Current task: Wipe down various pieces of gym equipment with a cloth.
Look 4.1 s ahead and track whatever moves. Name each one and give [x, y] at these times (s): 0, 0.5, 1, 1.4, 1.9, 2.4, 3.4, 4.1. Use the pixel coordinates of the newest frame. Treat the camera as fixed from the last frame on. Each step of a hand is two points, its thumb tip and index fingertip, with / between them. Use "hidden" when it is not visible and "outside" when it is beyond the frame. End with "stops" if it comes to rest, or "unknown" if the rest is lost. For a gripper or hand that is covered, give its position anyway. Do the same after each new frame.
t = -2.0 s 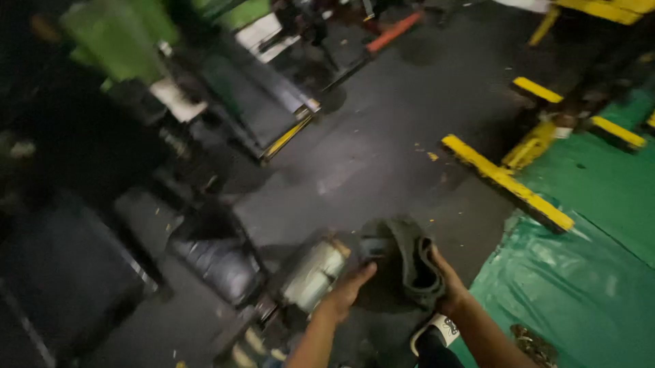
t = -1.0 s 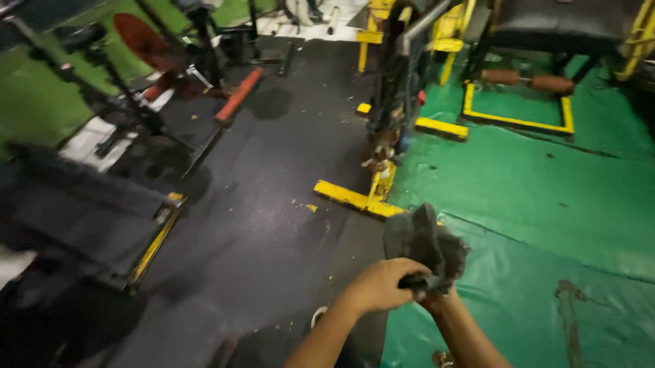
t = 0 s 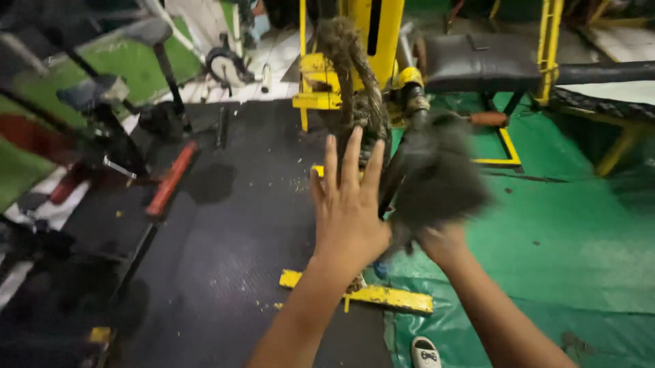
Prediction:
gray cleaning cloth: [435, 179] [383, 181] [384, 172] [514, 204] [445, 225] [440, 181] [566, 230] [540, 221]
left hand: [392, 214]/[379, 143] [383, 213]/[372, 155] [382, 209]/[374, 152] [402, 212]/[382, 131] [404, 227]/[396, 148] [405, 220]/[398, 150] [547, 205]/[533, 170] [518, 199]/[518, 214]
right hand: [417, 212]/[433, 176] [388, 145]/[400, 146] [390, 185]/[405, 159] [505, 201]/[504, 197] [429, 243]/[444, 242] [448, 173]/[465, 155] [560, 205]/[553, 193] [568, 209]/[549, 211]

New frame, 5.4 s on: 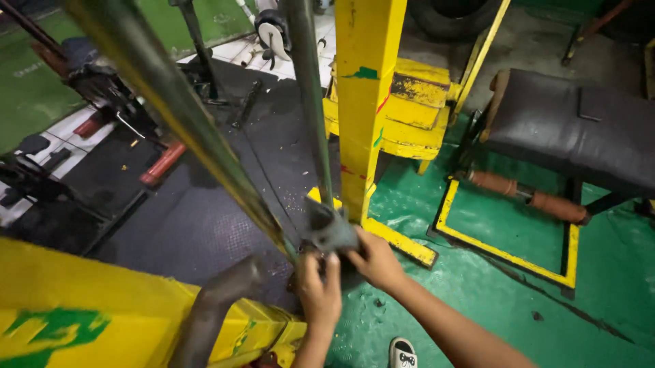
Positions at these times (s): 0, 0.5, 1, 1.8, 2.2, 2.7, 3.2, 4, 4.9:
gray cleaning cloth: [331, 233] [335, 198] [347, 246] [425, 245] [428, 268] [343, 282] [332, 323] [267, 215] [335, 194]
left hand: [327, 255]/[321, 250] [348, 262]/[334, 244] [361, 276]/[352, 263] [418, 271]/[408, 246] [422, 282]/[422, 254] [326, 315]/[315, 305] outside [203, 298]/[166, 251] [225, 322]/[158, 285]
right hand: [348, 253]/[346, 233] [343, 227]/[354, 182] [362, 262]/[359, 241] [440, 264]/[434, 233] [415, 295]/[406, 262] [363, 305]/[363, 281] [340, 304]/[317, 309] [312, 216]/[289, 202] [349, 204]/[351, 169]

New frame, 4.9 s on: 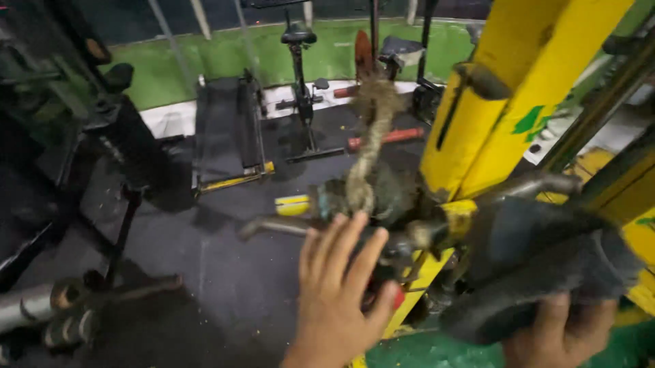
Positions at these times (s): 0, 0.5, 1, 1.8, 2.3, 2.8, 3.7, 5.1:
gray cleaning cloth: [542, 266] [416, 294] [386, 286] [452, 332] [415, 301] [445, 269] outside outside
left hand: [390, 285]/[380, 228] [329, 291]/[330, 236] [331, 305]/[326, 239] [350, 300]/[348, 248] [359, 302]/[355, 258] [449, 333]/[433, 288] outside outside
right hand: [555, 285]/[580, 257] [440, 332]/[454, 315] [410, 340]/[394, 308] [486, 338]/[514, 315] [432, 293]/[453, 267] [464, 305]/[456, 263] outside outside

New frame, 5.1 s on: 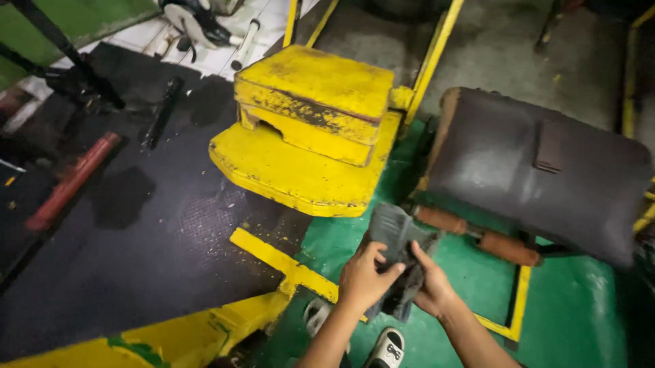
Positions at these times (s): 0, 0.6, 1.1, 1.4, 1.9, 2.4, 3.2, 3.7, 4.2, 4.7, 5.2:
gray cleaning cloth: [396, 256] [362, 226] [347, 220] [352, 210] [347, 210] [347, 223] [372, 228] [358, 216] [345, 218] [336, 219] [250, 168]
left hand: [401, 267]/[387, 249] [363, 233]/[361, 226] [315, 222]/[314, 209] [321, 218]/[318, 205] [319, 219]/[317, 206] [320, 219]/[318, 208] [317, 222]/[314, 217] [325, 210]/[320, 192] [324, 207]/[316, 190] [316, 202]/[311, 191] [227, 184]/[216, 187]
right hand: [417, 244]/[391, 247] [375, 216]/[362, 225] [337, 239]/[334, 215] [337, 222]/[345, 211] [334, 223]/[340, 218] [332, 233]/[343, 229] [373, 244]/[370, 231] [356, 233]/[359, 218] [328, 238]/[331, 228] [328, 241]/[326, 229] [240, 182]/[256, 173]

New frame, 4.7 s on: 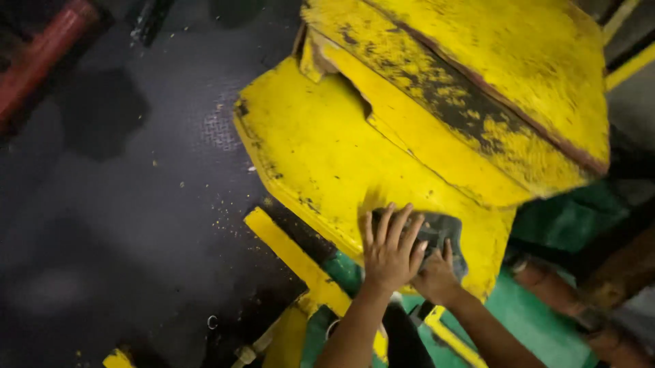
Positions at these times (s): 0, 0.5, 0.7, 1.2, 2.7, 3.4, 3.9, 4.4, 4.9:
gray cleaning cloth: [426, 241] [305, 114] [295, 142] [287, 105] [374, 219] [171, 100] outside outside outside
left hand: [425, 248]/[420, 221] [268, 170]/[246, 163] [264, 163]/[246, 158] [262, 163]/[247, 156] [327, 196]/[314, 169] [131, 79]/[111, 50] outside outside outside
right hand: [405, 276]/[404, 249] [286, 140]/[312, 124] [283, 152]/[302, 133] [266, 128]/[283, 102] [413, 166]/[374, 190] [211, 81]/[222, 90] outside outside outside

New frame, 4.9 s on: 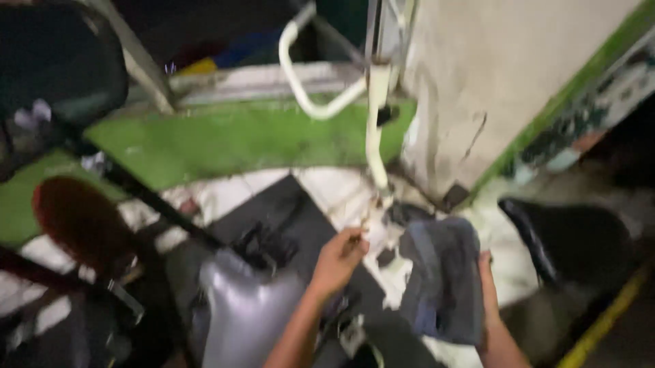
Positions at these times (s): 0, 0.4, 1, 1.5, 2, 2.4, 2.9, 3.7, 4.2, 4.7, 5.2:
gray cleaning cloth: [442, 281] [408, 148] [316, 28] [314, 66] [316, 85] [362, 74] [342, 218] [326, 280] [332, 216] [346, 255] [346, 231]
white exercise bike with black seat: [407, 215] [407, 215] [403, 166] [390, 157] [400, 104] [394, 156] [424, 323] [426, 331] [447, 326] [465, 324] [450, 355]
left hand: [365, 249]/[364, 237] [344, 140]/[340, 128] [309, 58]/[304, 52] [304, 93]/[306, 94] [321, 100]/[326, 114] [300, 90]/[303, 107] [306, 146]/[321, 156] [321, 217]/[334, 220] [326, 199]/[349, 208] [332, 199]/[350, 215] [338, 200]/[351, 201]
right hand: [487, 251]/[444, 246] [438, 118]/[407, 124] [312, 40]/[311, 19] [300, 50]/[302, 60] [311, 67]/[316, 77] [367, 60]/[372, 72] [348, 216]/[356, 227] [336, 284]/[346, 288] [332, 210]/[340, 226] [355, 271]/[364, 274] [346, 234]/[354, 247]

